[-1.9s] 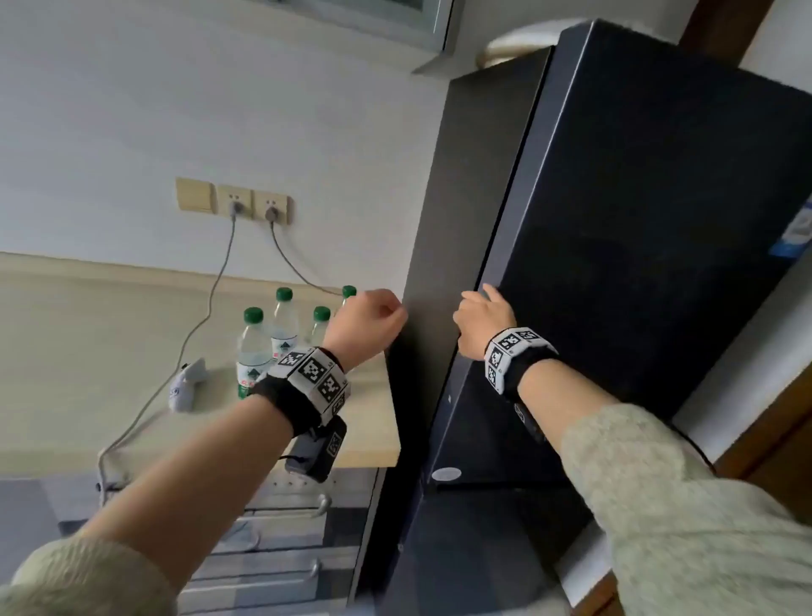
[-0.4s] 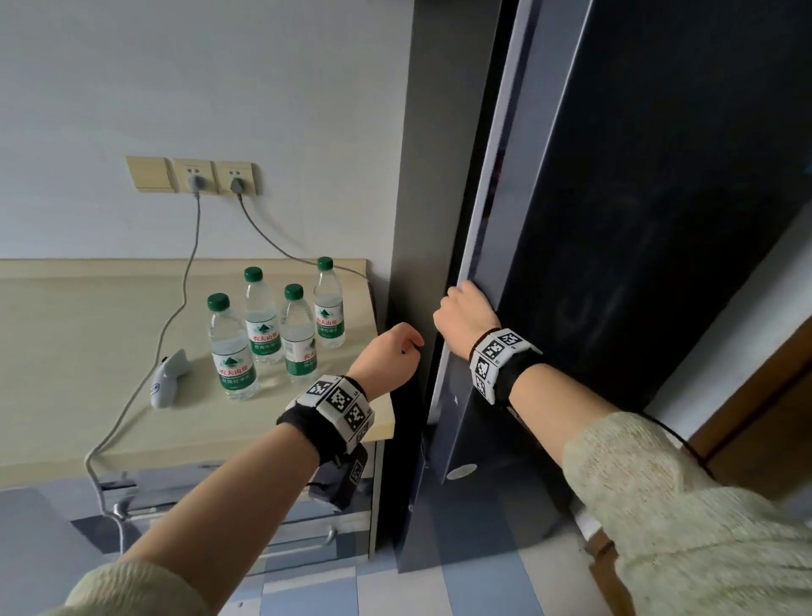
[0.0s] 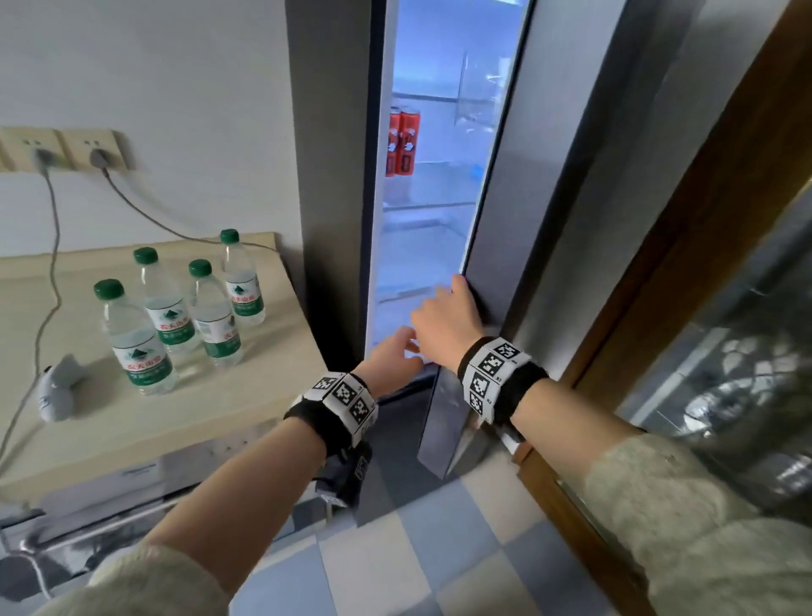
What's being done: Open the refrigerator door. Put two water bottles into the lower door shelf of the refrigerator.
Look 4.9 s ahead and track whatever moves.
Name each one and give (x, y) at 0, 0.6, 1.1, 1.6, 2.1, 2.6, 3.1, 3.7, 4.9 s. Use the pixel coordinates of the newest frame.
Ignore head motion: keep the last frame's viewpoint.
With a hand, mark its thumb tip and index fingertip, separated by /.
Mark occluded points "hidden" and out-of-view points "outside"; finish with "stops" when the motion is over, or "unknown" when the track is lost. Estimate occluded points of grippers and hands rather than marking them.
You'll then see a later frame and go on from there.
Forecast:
refrigerator door: (539, 203) (755, 210) stops
green-capped water bottle: (136, 340) (136, 340) (136, 340) (133, 337) (138, 327) (222, 323) (415, 249) (598, 212) (647, 219)
green-capped water bottle: (214, 315) (214, 315) (214, 315) (210, 306) (196, 293) (294, 290) (494, 237) (668, 236) (678, 353)
left hand: (417, 357)/(419, 341) (297, 339)/(286, 319) (152, 326)/(68, 318) (169, 341)/(123, 333) (171, 324)/(130, 320) (267, 332)/(224, 306) (445, 279)/(415, 244) (613, 240)/(594, 207) (656, 245)/(649, 213)
right hand: (415, 328)/(422, 325) (298, 326)/(306, 331) (199, 333)/(227, 300) (201, 342)/(213, 321) (183, 329)/(194, 314) (269, 323)/(288, 293) (456, 266)/(487, 243) (643, 266)/(673, 240) (678, 364)/(688, 346)

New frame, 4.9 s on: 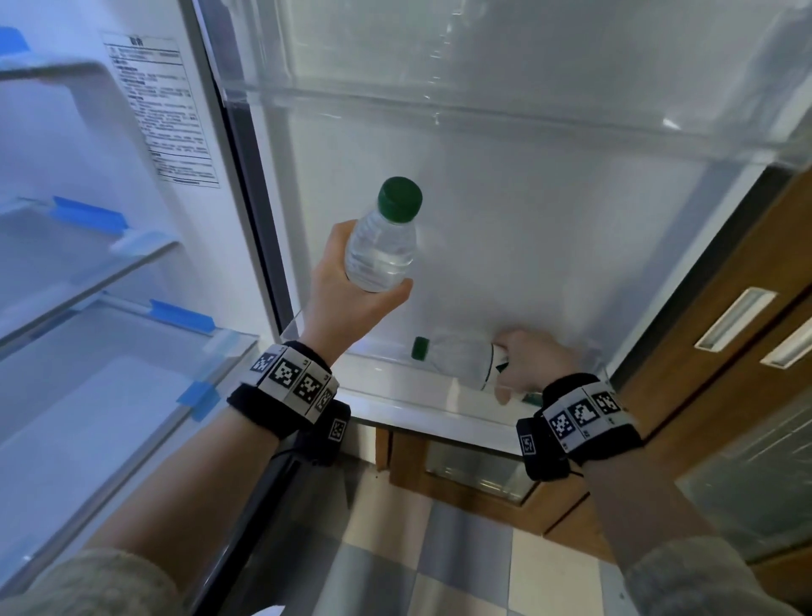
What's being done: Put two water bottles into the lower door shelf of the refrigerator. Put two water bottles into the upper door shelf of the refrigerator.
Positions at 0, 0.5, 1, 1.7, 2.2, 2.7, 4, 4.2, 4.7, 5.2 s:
green-capped water bottle: (378, 251) (384, 254) (401, 303) (400, 343) (392, 351) (383, 368) (377, 363) stops
left hand: (409, 281)/(375, 235) (409, 283)/(379, 235) (403, 322)/(419, 264) (407, 379)/(418, 331) (409, 354)/(403, 334) (405, 338)/(387, 345) (286, 503)/(296, 478) outside unknown
right hand: (500, 403)/(492, 359) (458, 369)/(453, 336) (511, 287)/(475, 307) (461, 335)/(464, 357) (440, 351)/(454, 374) (436, 367)/(443, 388) (327, 420)/(329, 424) outside unknown

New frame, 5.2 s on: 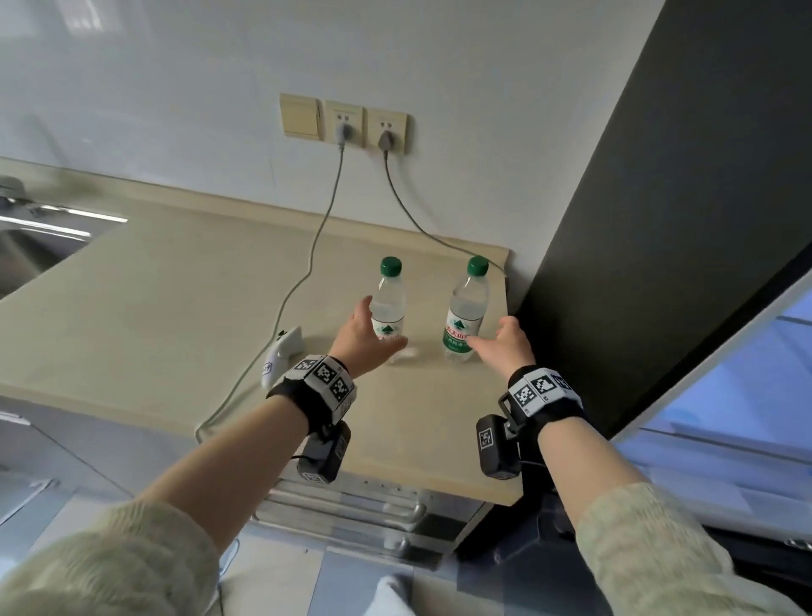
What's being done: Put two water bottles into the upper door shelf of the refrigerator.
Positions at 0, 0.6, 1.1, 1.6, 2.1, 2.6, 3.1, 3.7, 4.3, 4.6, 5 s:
green-capped water bottle: (388, 309) (386, 314) (387, 302) (450, 308) outside hidden hidden hidden hidden hidden hidden
green-capped water bottle: (466, 309) (457, 300) (452, 300) (540, 299) outside hidden hidden hidden hidden hidden hidden
left hand: (404, 340)/(370, 299) (411, 337)/(387, 322) (410, 328)/(389, 311) (477, 355)/(451, 321) outside unknown
right hand: (465, 336)/(497, 325) (438, 318)/(460, 307) (433, 315)/(453, 307) (501, 327)/(533, 309) outside unknown

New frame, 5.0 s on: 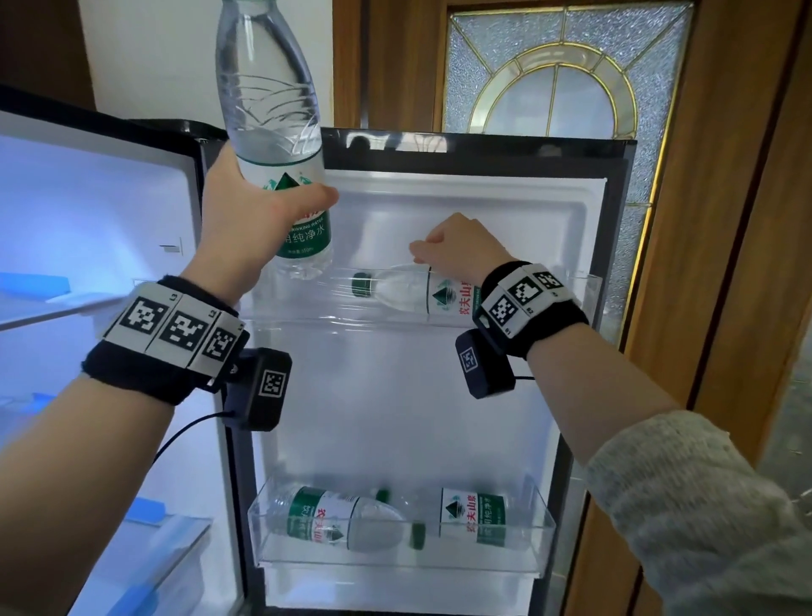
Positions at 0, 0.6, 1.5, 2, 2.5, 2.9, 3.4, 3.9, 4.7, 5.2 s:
green-capped water bottle: (275, 133) (314, 168) (331, 213) (343, 224) (365, 248) (358, 268) (350, 282) (348, 290) stops
left hand: (333, 188)/(291, 143) (339, 224)/(302, 184) (364, 260)/(335, 208) (362, 262)/(341, 208) (375, 254)/(367, 232) (352, 227)/(347, 245) (351, 238)/(346, 253) (345, 248)/(331, 274) (363, 250)/(349, 265) (361, 250)/(343, 270)
right hand: (419, 247)/(426, 265) (418, 300)/(440, 292) (430, 189)/(402, 229) (429, 172)/(392, 211) (432, 172)/(400, 226) (419, 240)/(421, 263) (416, 266)/(423, 268) (415, 273)/(413, 271) (409, 264)/(408, 289) (420, 261)/(432, 283)

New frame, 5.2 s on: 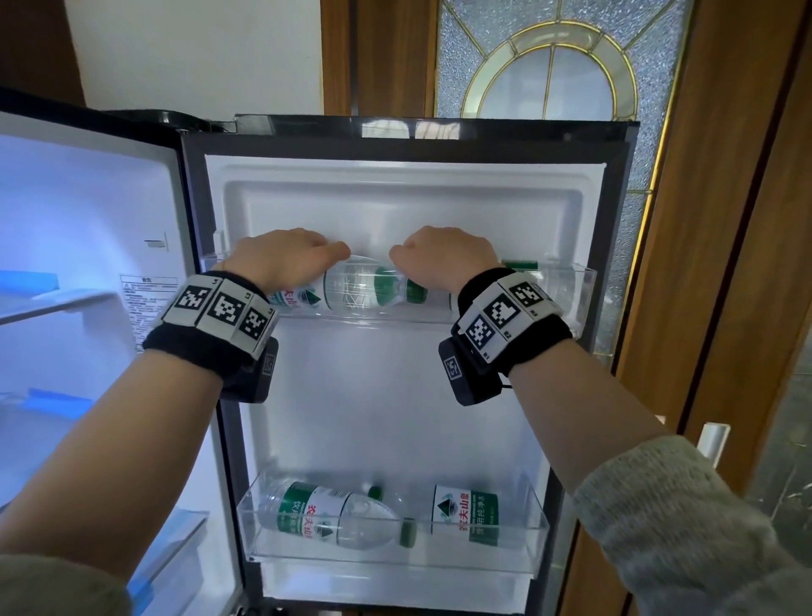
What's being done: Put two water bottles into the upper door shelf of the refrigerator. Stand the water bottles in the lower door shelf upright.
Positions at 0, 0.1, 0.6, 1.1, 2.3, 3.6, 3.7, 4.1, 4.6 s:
green-capped water bottle: (335, 517) (335, 517) (335, 517) (335, 517) (344, 517) (339, 478) (333, 466) (300, 451) (287, 454)
left hand: (346, 242)/(329, 264) (346, 243)/(332, 260) (328, 241)/(339, 236) (352, 326)/(363, 323) (333, 505)/(354, 483) (338, 502)/(356, 462) (334, 495)/(350, 447) (318, 469)/(308, 424) (315, 464)/(274, 402)
right hand: (407, 253)/(420, 276) (404, 253)/(419, 276) (407, 243)/(425, 265) (376, 308)/(370, 315) (365, 475)/(359, 487) (404, 440)/(407, 465) (406, 445)/(408, 465) (393, 511)/(400, 478) (400, 534)/(398, 500)

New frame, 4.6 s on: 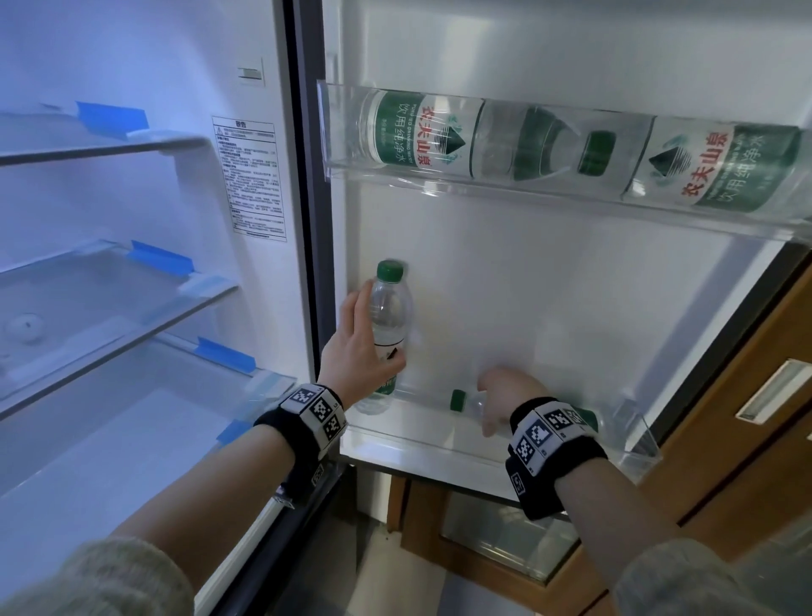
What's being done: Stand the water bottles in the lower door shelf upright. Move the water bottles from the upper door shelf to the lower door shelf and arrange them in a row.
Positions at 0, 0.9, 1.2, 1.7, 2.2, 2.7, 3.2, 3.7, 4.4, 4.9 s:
green-capped water bottle: (527, 415) (461, 357) (453, 354) (444, 350) (442, 349) (441, 348) (443, 352) stops
left hand: (409, 352)/(370, 283) (397, 343)/(355, 291) (403, 323)/(359, 284) (414, 330)/(392, 284) (415, 328)/(382, 280) (405, 325)/(377, 280) (405, 328)/(377, 278) (401, 294)/(402, 271) (470, 95)/(469, 74) (434, 71)/(465, 17)
right hand: (486, 431)/(483, 400) (436, 328)/(460, 313) (433, 319)/(463, 305) (428, 318)/(450, 306) (422, 317)/(455, 296) (422, 313)/(451, 295) (422, 319)/(459, 298) (436, 326)/(472, 295) (539, 16)/(522, 46) (453, 102)/(497, 122)

